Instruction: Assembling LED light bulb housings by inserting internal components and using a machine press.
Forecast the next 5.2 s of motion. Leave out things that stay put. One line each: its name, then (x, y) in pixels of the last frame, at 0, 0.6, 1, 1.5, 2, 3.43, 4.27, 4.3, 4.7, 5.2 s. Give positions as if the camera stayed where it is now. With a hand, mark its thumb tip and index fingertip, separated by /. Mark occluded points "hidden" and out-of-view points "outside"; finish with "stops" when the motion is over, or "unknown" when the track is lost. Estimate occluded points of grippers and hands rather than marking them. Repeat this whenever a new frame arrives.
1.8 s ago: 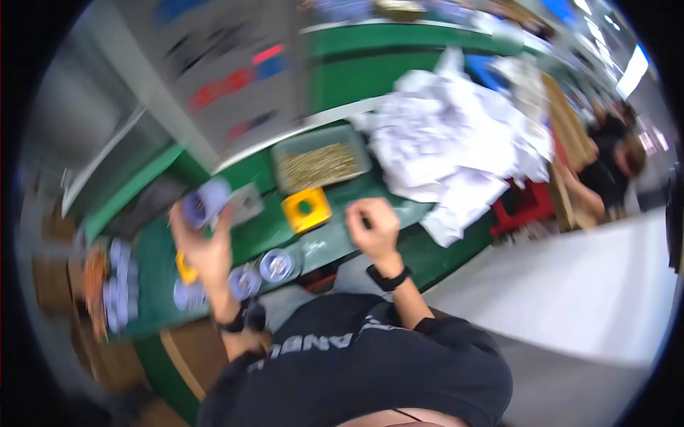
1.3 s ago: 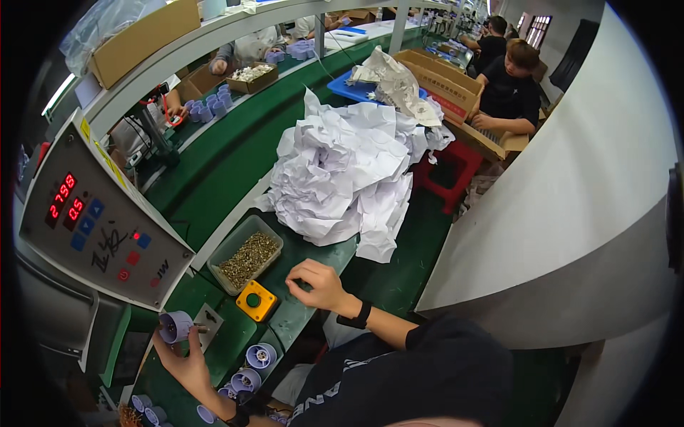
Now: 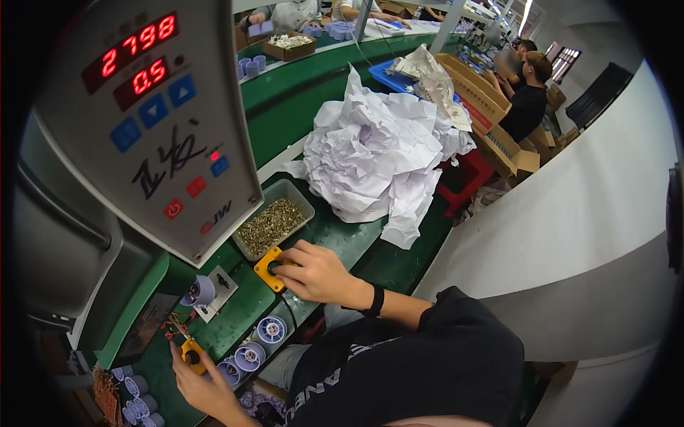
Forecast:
lavender plastic bulb housing: (199, 290) (199, 290) (199, 290) (199, 290) (199, 290) (199, 290) (199, 290) (199, 290) (199, 290) (174, 299)
left hand: (199, 357)/(175, 345) (187, 397)/(160, 392) unknown
right hand: (284, 277)/(280, 270) (272, 222)/(270, 214) (270, 221)/(269, 220) unknown

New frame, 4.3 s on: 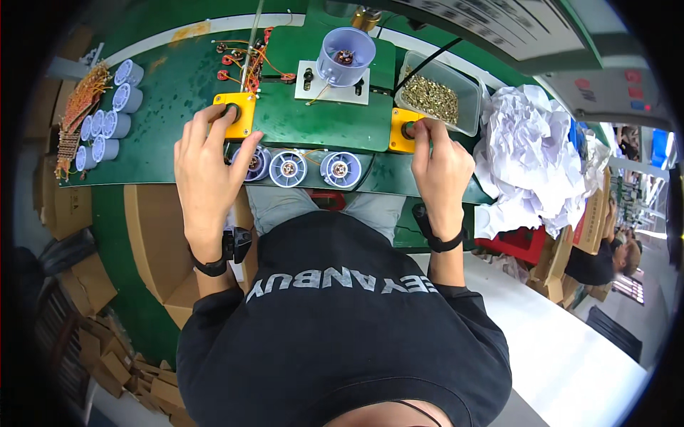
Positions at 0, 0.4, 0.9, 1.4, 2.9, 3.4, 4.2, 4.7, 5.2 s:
lavender plastic bulb housing: (345, 57) (345, 57) (307, 41) (176, 128) (192, 96) (192, 92) hidden hidden hidden
lavender plastic bulb housing: (201, 155) (201, 155) (201, 155) (201, 155) (193, 149) (182, 124) hidden hidden hidden
lavender plastic bulb housing: (254, 163) (254, 163) (254, 163) (254, 163) (171, 128) hidden hidden hidden hidden
left hand: (255, 137)/(232, 111) (304, 97)/(274, 50) (327, 58)/(290, 12) (183, 119)/(155, 113) (179, 142)/(159, 125) (178, 121)/(176, 106) outside outside (167, 52)/(169, 38)
right hand: (429, 128)/(427, 126) (441, 155)/(436, 152) (431, 153)/(431, 154) (425, 153)/(427, 155) (419, 156)/(420, 157) (412, 160)/(415, 163) stops

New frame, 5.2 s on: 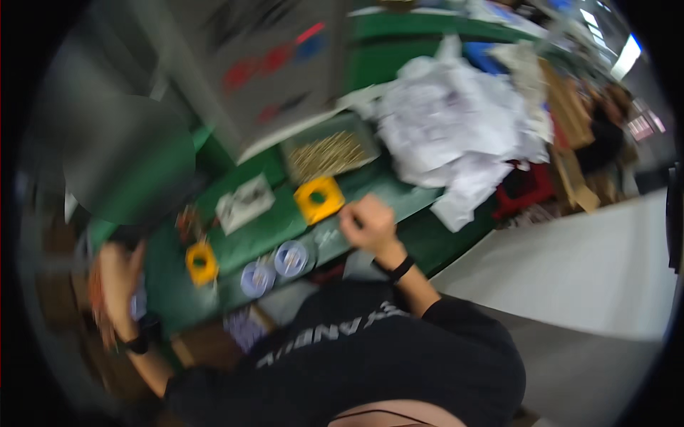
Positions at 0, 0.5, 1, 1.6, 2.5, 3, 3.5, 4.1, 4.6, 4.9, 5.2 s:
lavender plastic bulb housing: (258, 279) (258, 279) (262, 276) (112, 263) hidden hidden hidden hidden hidden hidden hidden
lavender plastic bulb housing: (291, 258) (291, 258) (287, 262) (110, 245) hidden hidden hidden hidden hidden hidden hidden
lavender plastic bulb housing: (124, 335) (124, 335) (124, 335) (124, 335) (124, 335) (124, 335) (124, 335) (128, 326) (148, 328) (175, 332) (174, 315)
red socket insert with yellow wire: hidden hidden hidden hidden hidden hidden hidden hidden (268, 248) (240, 286) (242, 283)
left hand: (137, 242)/(132, 231) (274, 287)/(263, 265) (276, 290)/(279, 266) (104, 275)/(102, 268) (84, 239)/(77, 228) unknown
right hand: (347, 212)/(347, 213) (341, 208)/(344, 210) (343, 209)/(346, 211) (339, 213)/(342, 214) (347, 212)/(349, 213) (287, 226)/(286, 223) (218, 219)/(214, 208) (238, 226)/(230, 220) (274, 253)/(265, 237) (248, 291)/(232, 276) (250, 290)/(235, 277)

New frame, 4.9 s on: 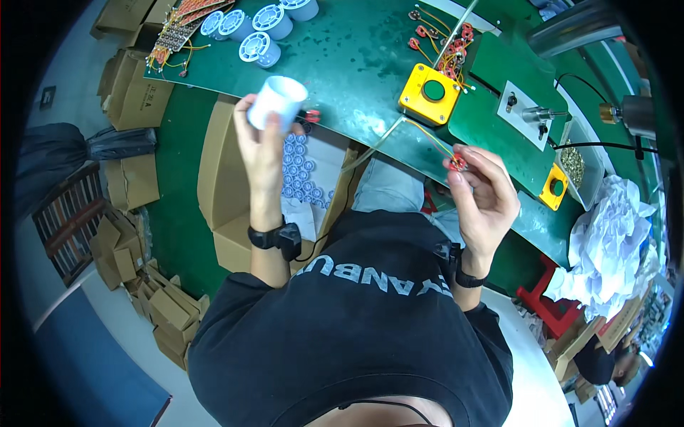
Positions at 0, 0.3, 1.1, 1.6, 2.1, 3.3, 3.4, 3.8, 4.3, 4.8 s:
lavender plastic bulb housing: (277, 104) (298, 87) (324, 132) (259, 115) (298, 108) (399, 154) (400, 153) (416, 174) (411, 183) (421, 162)
red socket insert with yellow wire: (456, 162) (458, 162) (467, 161) (478, 170) (461, 173) (468, 173) (465, 175) (429, 173) (424, 166) (418, 160)
left hand: (274, 109)/(259, 90) (320, 93)/(279, 75) (341, 136)/(320, 107) (286, 113)/(263, 94) (335, 125)/(311, 76) (405, 164)/(419, 125) (406, 164)/(420, 125) (421, 177)/(438, 148) (433, 180)/(441, 156) (435, 190)/(424, 124)
right hand: (454, 174)/(465, 149) (452, 175)/(461, 150) (461, 169)/(471, 148) (471, 177)/(482, 160) (464, 182)/(471, 158) (466, 180)/(474, 166) (460, 181)/(469, 166) (432, 185)/(439, 175) (424, 198)/(432, 189) (547, 196)/(552, 193)

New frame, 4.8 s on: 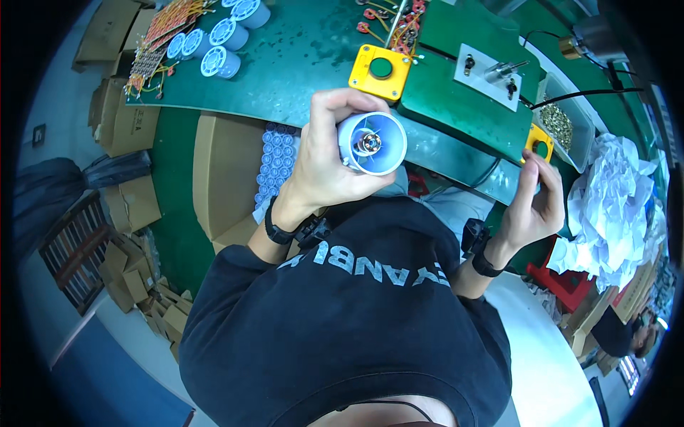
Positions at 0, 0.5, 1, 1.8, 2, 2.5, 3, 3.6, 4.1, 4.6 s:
lavender plastic bulb housing: (372, 143) (484, 80) (498, 74) (520, 67) stops
red socket insert with yellow wire: (368, 142) (487, 80) (502, 74) (523, 65) stops
left hand: (398, 170)/(368, 105) (492, 118)/(492, 58) (498, 92)/(498, 57) (384, 105)/(377, 78) (386, 97)/(378, 67) (310, 64)/(311, 60) (338, 65)/(336, 61) stops
right hand: (527, 160)/(532, 156) (541, 170)/(540, 169) (539, 171)/(539, 172) (535, 162)/(539, 153) (538, 157)/(539, 151) (543, 108)/(547, 109) (544, 115)/(546, 111) (582, 121)/(591, 107) (529, 56)/(540, 60) (526, 58)/(539, 57)

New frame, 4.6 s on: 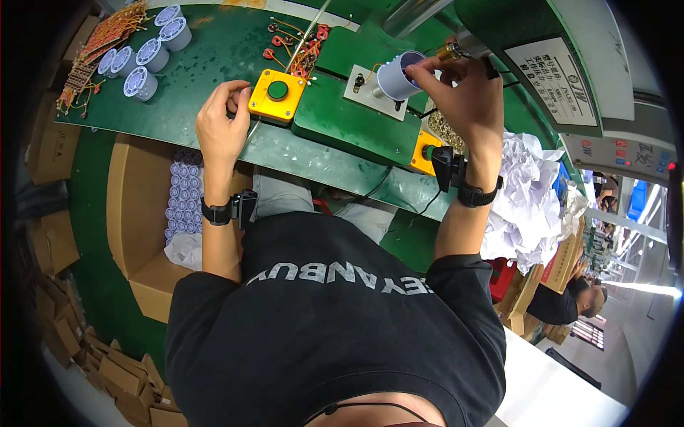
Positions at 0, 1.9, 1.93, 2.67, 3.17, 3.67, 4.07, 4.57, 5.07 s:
left hand: (245, 89)/(242, 85) (247, 92)/(249, 89) (248, 92)/(250, 89) (248, 93)/(251, 90) (249, 93)/(253, 91) (250, 93)/(253, 91) (250, 93)/(253, 90) stops
right hand: (415, 70)/(428, 68) (358, 106)/(369, 92) (358, 105)/(369, 92) (355, 105)/(365, 98) (355, 104)/(367, 95) (369, 103)/(370, 97) (371, 101)/(372, 98) (370, 96)/(375, 99) (381, 109)/(376, 101)

